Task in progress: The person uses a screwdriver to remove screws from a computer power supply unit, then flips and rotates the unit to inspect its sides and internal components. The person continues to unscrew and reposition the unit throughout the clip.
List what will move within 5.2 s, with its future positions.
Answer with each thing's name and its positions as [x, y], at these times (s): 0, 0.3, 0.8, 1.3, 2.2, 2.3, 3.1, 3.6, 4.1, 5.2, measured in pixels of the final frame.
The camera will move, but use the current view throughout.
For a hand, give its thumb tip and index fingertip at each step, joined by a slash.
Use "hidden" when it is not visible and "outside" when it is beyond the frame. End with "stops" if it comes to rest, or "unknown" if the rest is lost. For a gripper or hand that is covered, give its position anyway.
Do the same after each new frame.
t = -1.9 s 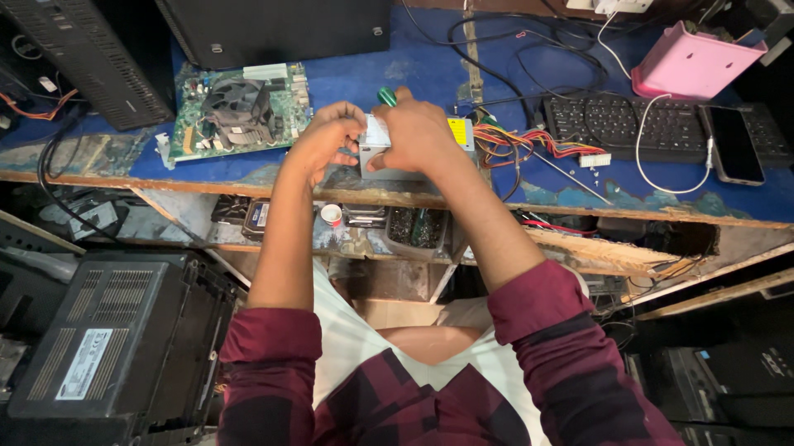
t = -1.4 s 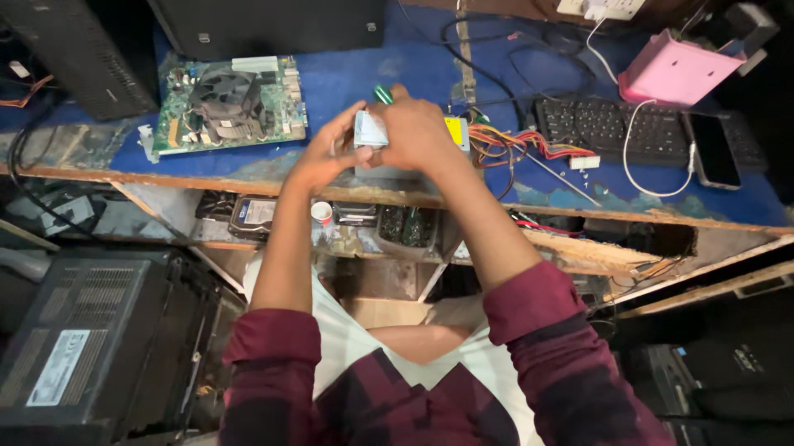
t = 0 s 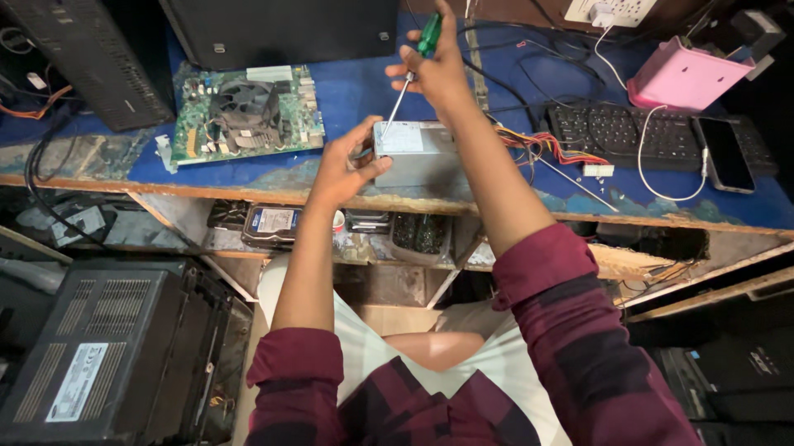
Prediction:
short green-handled screwdriver: [414, 67] [408, 68] [408, 65] [429, 68] [462, 68] [463, 70] [464, 102] [463, 106] [456, 106] [415, 100]
left hand: [387, 163]/[379, 121] [390, 164]/[381, 119] [389, 165]/[380, 120] [394, 174]/[381, 123] [390, 180]/[384, 118] [392, 178]/[384, 117] [382, 193]/[368, 121] [398, 175]/[375, 143] [399, 154]/[378, 141] [363, 139]/[365, 131]
right hand: [405, 54]/[439, 3] [400, 55]/[432, 7] [401, 46]/[419, 16] [425, 48]/[461, 8] [477, 44]/[518, 32] [481, 44]/[520, 33] [482, 79]/[530, 66] [484, 85]/[522, 75] [472, 87]/[512, 73] [417, 81]/[466, 51]

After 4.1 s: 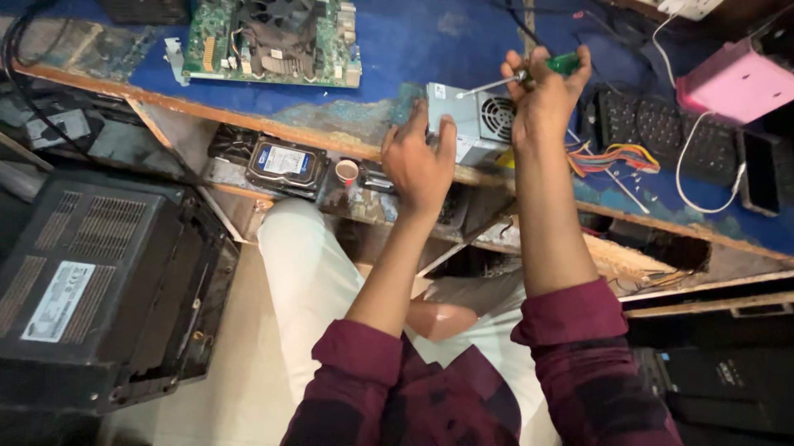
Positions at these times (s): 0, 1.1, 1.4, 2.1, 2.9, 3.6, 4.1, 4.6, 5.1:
grey metal power supply unit with coloured wires: [474, 125] [480, 134] [480, 134] [483, 125] [480, 134] [476, 134] [484, 128] [484, 132] [532, 152]
short green-handled screwdriver: [524, 76] [480, 59] [437, 48] [373, 108] [382, 101] stops
left hand: [447, 119]/[425, 100] [408, 94]/[410, 85] [367, 106]/[364, 96] [367, 121]/[376, 92] [433, 142]/[435, 119] [429, 137]/[425, 122] [432, 123]/[426, 117] [439, 133]/[443, 114] [521, 215]/[525, 200]
right hand: [536, 56]/[579, 48] [481, 37]/[542, 12] [418, 51]/[448, 20] [419, 164]/[438, 76] [455, 100]/[460, 84] [441, 104]/[451, 107] [403, 50]/[412, 10] [458, 170]/[502, 119] [498, 216]/[554, 172]

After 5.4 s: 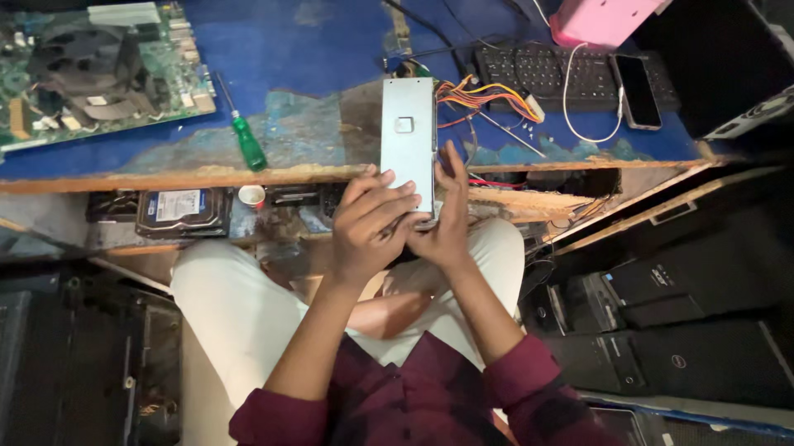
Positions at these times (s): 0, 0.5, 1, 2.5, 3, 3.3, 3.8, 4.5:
grey metal power supply unit with coloured wires: [408, 146] [412, 144] [412, 148] [403, 160] [407, 162] [420, 160] [411, 159] [395, 165]
left hand: [419, 213]/[416, 200] [430, 214]/[423, 203] [439, 196]/[438, 167] [382, 184]/[332, 119] [408, 190]/[360, 134] [432, 185]/[385, 131] [409, 188]/[350, 133] [399, 215]/[369, 170]
right hand: [403, 209]/[438, 165] [418, 205]/[441, 179] [415, 203]/[448, 175] [438, 177]/[417, 135] [445, 158]/[433, 136] [473, 152]/[461, 129] [448, 156]/[438, 132] [434, 192]/[428, 171]

